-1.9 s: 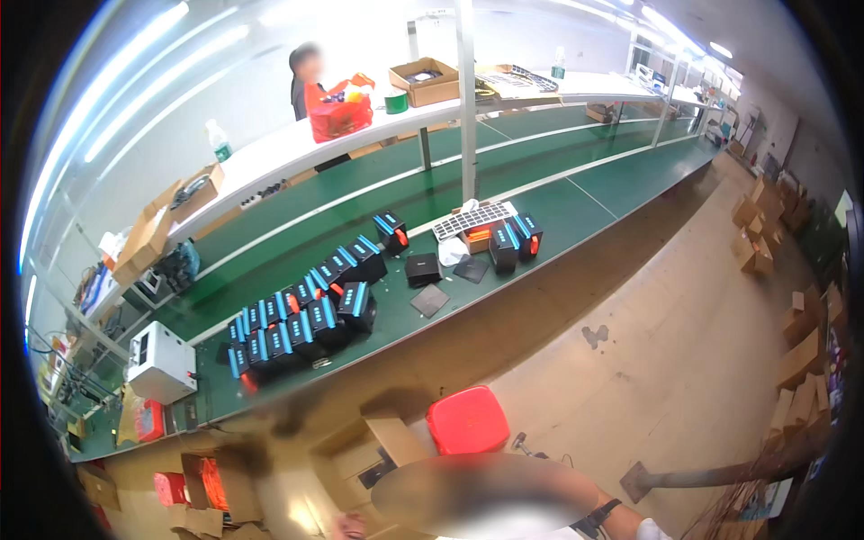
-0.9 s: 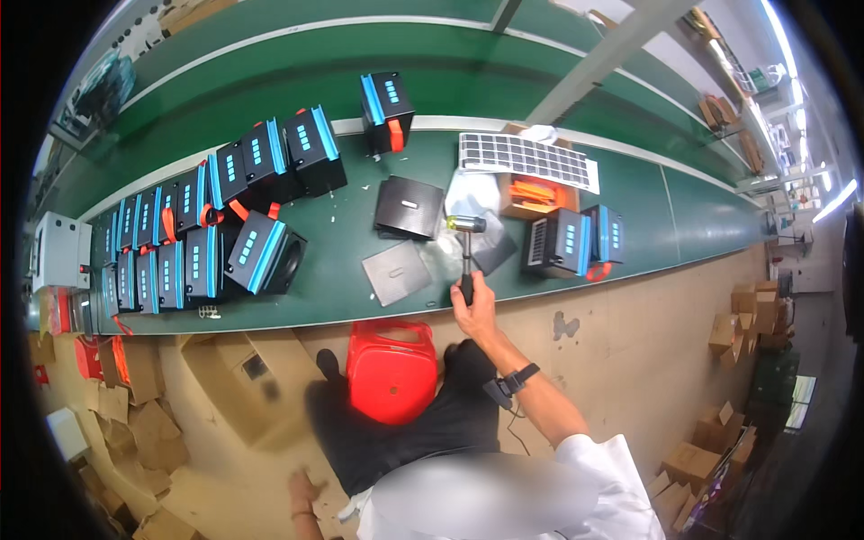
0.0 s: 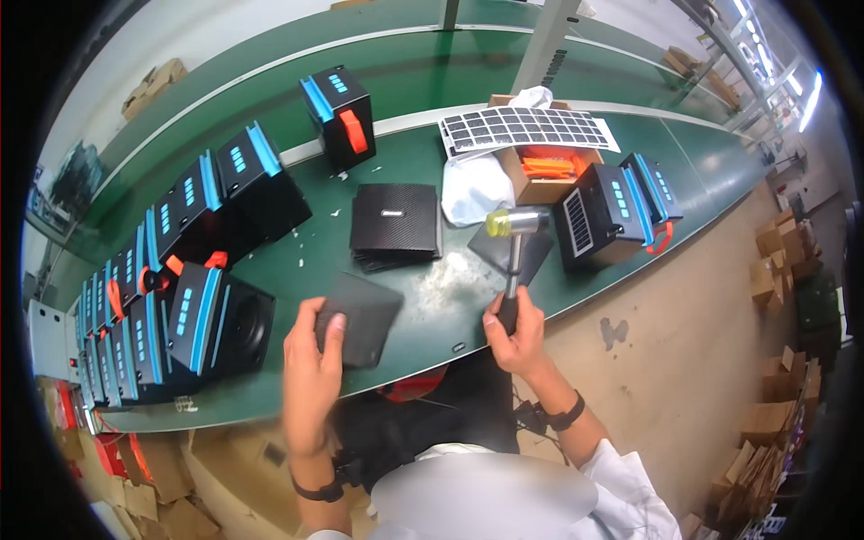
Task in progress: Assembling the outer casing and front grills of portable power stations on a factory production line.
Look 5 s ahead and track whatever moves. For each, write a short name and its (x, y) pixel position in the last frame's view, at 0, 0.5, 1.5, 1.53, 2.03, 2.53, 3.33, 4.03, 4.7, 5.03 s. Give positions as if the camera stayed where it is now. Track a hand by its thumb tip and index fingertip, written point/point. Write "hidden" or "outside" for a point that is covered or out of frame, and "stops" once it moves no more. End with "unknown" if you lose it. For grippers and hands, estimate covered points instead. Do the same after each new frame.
mallet with yellow and black head: (514, 266) (473, 313) (425, 346) (428, 345) (436, 343) (430, 344) (431, 343) (425, 345) (438, 343) (417, 349)
black mesh front grille: (359, 319) (346, 331) stops
left hand: (349, 327)/(337, 306) (334, 346)/(322, 340) (344, 347)/(330, 343) stops
right hand: (487, 314)/(497, 307) (496, 356)/(494, 315) (493, 378)/(464, 346) (492, 377)/(464, 346) (483, 381)/(458, 342) (489, 385)/(461, 345) (490, 380)/(458, 343) (491, 374)/(454, 344) (503, 378)/(458, 348) (495, 374)/(452, 344)

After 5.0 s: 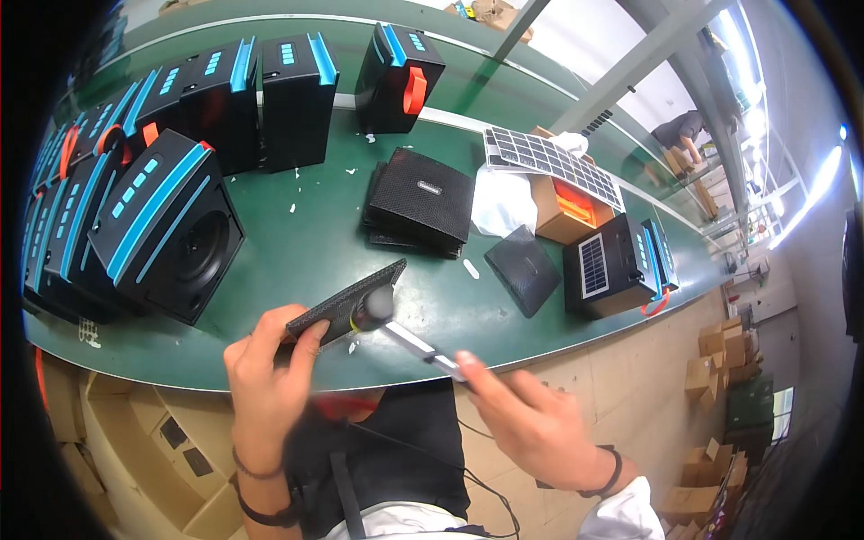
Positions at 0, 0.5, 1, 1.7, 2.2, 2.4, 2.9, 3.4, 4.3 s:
mallet with yellow and black head: (427, 351) (439, 358) (467, 340) (434, 347) (432, 346) (467, 343) (482, 324) (479, 335) (479, 335)
black mesh front grille: (343, 306) (341, 305) (344, 305) (341, 310) (340, 309) (342, 307) (326, 293) (326, 313) (385, 413)
left hand: (318, 325)/(304, 314) (315, 326)/(304, 315) (317, 325)/(303, 314) (315, 328)/(301, 317) (312, 327)/(300, 315) (320, 324)/(303, 313) (307, 317)/(275, 262) (302, 329)/(265, 258) (364, 418)/(364, 417)
right hand: (499, 401)/(478, 352) (498, 407)/(473, 365) (503, 396)/(481, 352) (490, 395)/(473, 356) (494, 391)/(481, 348) (497, 394)/(498, 351) (508, 363)/(510, 339) (497, 390)/(524, 354) (408, 405)/(400, 405)

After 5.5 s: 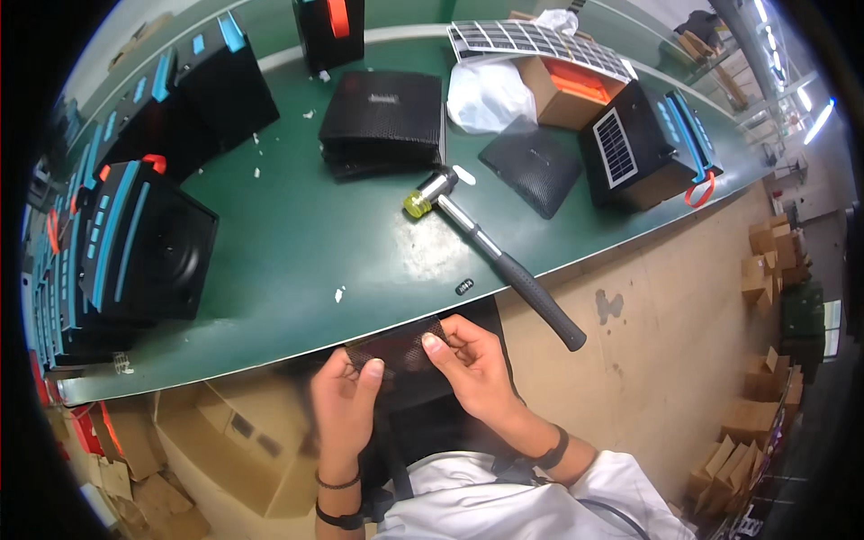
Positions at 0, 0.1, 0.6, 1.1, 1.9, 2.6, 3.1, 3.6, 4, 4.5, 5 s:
black mesh front grille: (398, 354) (405, 356) (430, 355) (434, 351) (429, 360) (396, 389) (376, 384) (339, 357) (352, 344) (348, 333) (346, 326)
black power station with blue trim and orange strap: (149, 243) (149, 243) (149, 243) (149, 243) (149, 243) (163, 227) (289, 262) (301, 275) (314, 276) stops
left hand: (377, 361)/(380, 352) (388, 365)/(389, 360) (401, 353)/(404, 349) (405, 351)/(405, 352) (401, 360)/(395, 363) (162, 193)/(116, 149) (228, 337)/(190, 263) (249, 373)/(211, 281) (270, 374)/(221, 286) (274, 368)/(216, 289) (283, 365)/(213, 292)
right hand: (428, 342)/(419, 342) (438, 346)/(431, 345) (438, 345)/(438, 341) (442, 342)/(438, 335) (442, 355)/(441, 341) (440, 390)/(433, 346) (442, 374)/(411, 321) (405, 335)/(408, 287) (415, 324)/(421, 280) (414, 311)/(430, 285) (411, 296)/(430, 280)

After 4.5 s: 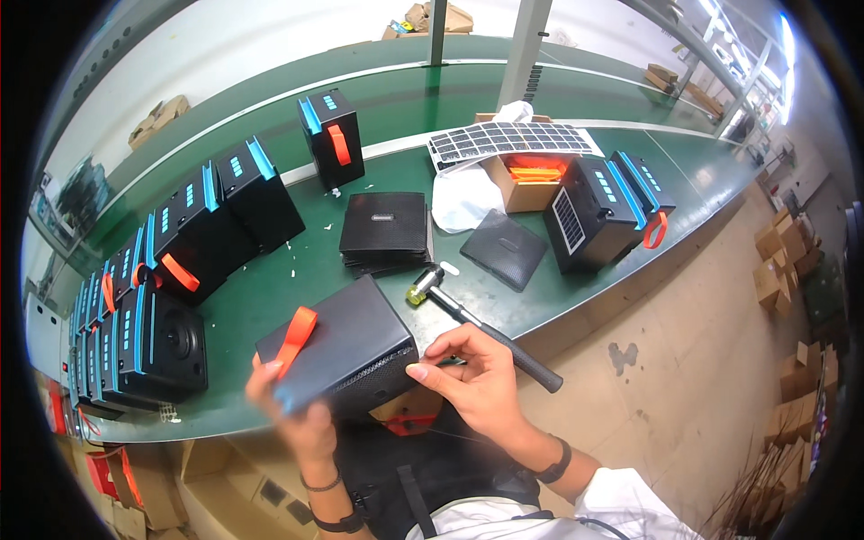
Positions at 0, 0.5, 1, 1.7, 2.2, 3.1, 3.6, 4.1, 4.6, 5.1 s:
black mesh front grille: (370, 386) (368, 381) (369, 379) (359, 394) (366, 390) (365, 391) (362, 389) (349, 398) hidden hidden
left hand: (316, 409)/(270, 357) (323, 408)/(268, 359) (313, 406)/(267, 354) (300, 407)/(266, 373) (323, 419)/(268, 367) (344, 416)/(286, 371) (355, 412)/(288, 364) (347, 404)/(334, 326) (360, 394)/(363, 303) (354, 394)/(359, 300)
right hand: (416, 369)/(427, 351) (413, 358)/(427, 347) (405, 351)/(405, 291) (403, 374)/(384, 287) (411, 370)/(387, 284) (373, 394)/(392, 282) (372, 388)/(389, 278) (381, 394)/(381, 322) unknown

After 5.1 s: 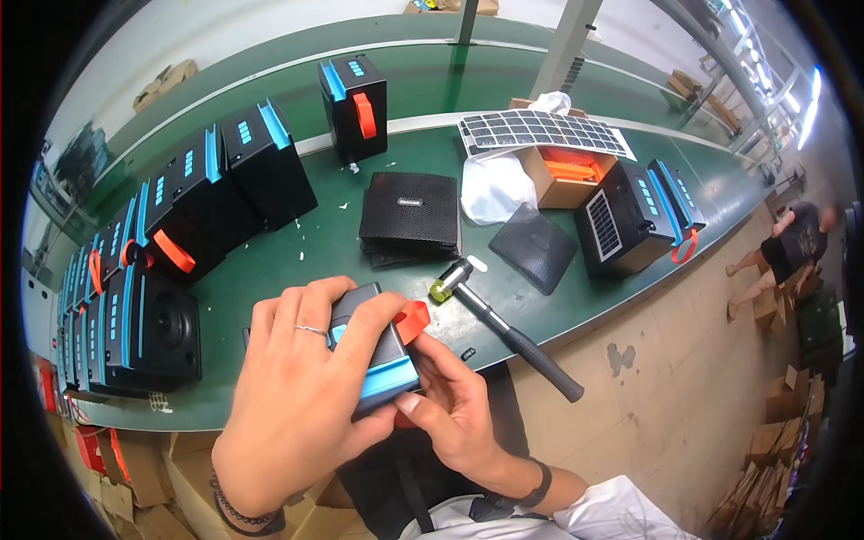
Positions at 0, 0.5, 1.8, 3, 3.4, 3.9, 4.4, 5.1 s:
black mesh front grille: hidden hidden (337, 406) (347, 408) (361, 397) (361, 393) (357, 419) (387, 400)
black power station with blue trim and orange strap: (351, 351) (350, 352) (330, 367) (336, 366) (345, 361) (345, 360) (346, 368) (358, 359)
left hand: (374, 405)/(389, 305) (376, 402)/(387, 307) (309, 405)/(247, 289) (298, 406)/(240, 319) (315, 402)/(253, 321) (299, 379)/(255, 319) (359, 408)/(315, 292) (356, 435)/(276, 321)
right hand: (397, 400)/(401, 330) (403, 395)/(401, 327) (409, 412)/(433, 275) (384, 399)/(396, 303) (396, 371)/(398, 289) (400, 365)/(397, 290) (358, 413)/(354, 272) (378, 417)/(392, 276)

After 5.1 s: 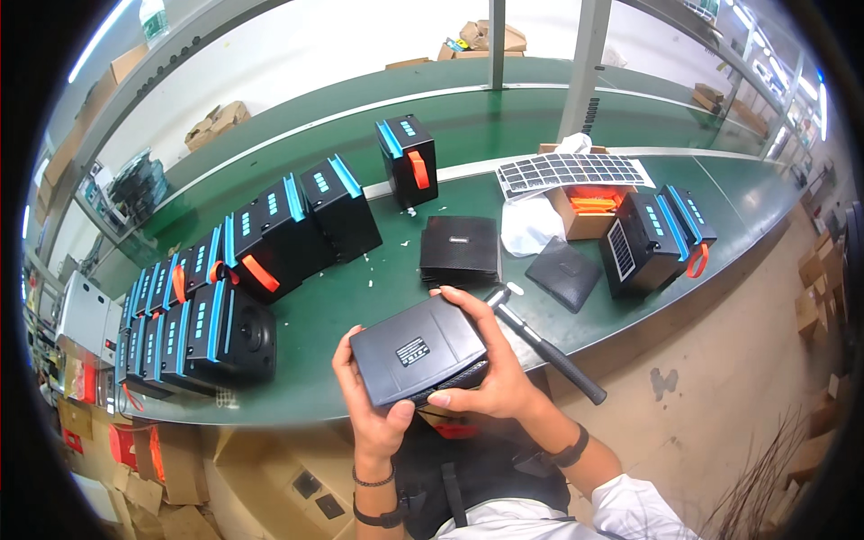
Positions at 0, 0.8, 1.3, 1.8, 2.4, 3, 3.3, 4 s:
black power station with blue trim and orange strap: (419, 354) (415, 350) (427, 347) (442, 345) stops
left hand: (413, 408)/(353, 328) (404, 409)/(353, 328) (423, 378)/(370, 312) (409, 383)/(370, 316) (413, 384)/(365, 318) (409, 386)/(366, 317) stops
right hand: (431, 400)/(446, 292) (437, 408)/(447, 293) (461, 381)/(423, 300) (454, 381)/(488, 289) (456, 385)/(482, 301) (460, 391)/(484, 297) (466, 393)/(484, 295) (466, 392)/(497, 298)

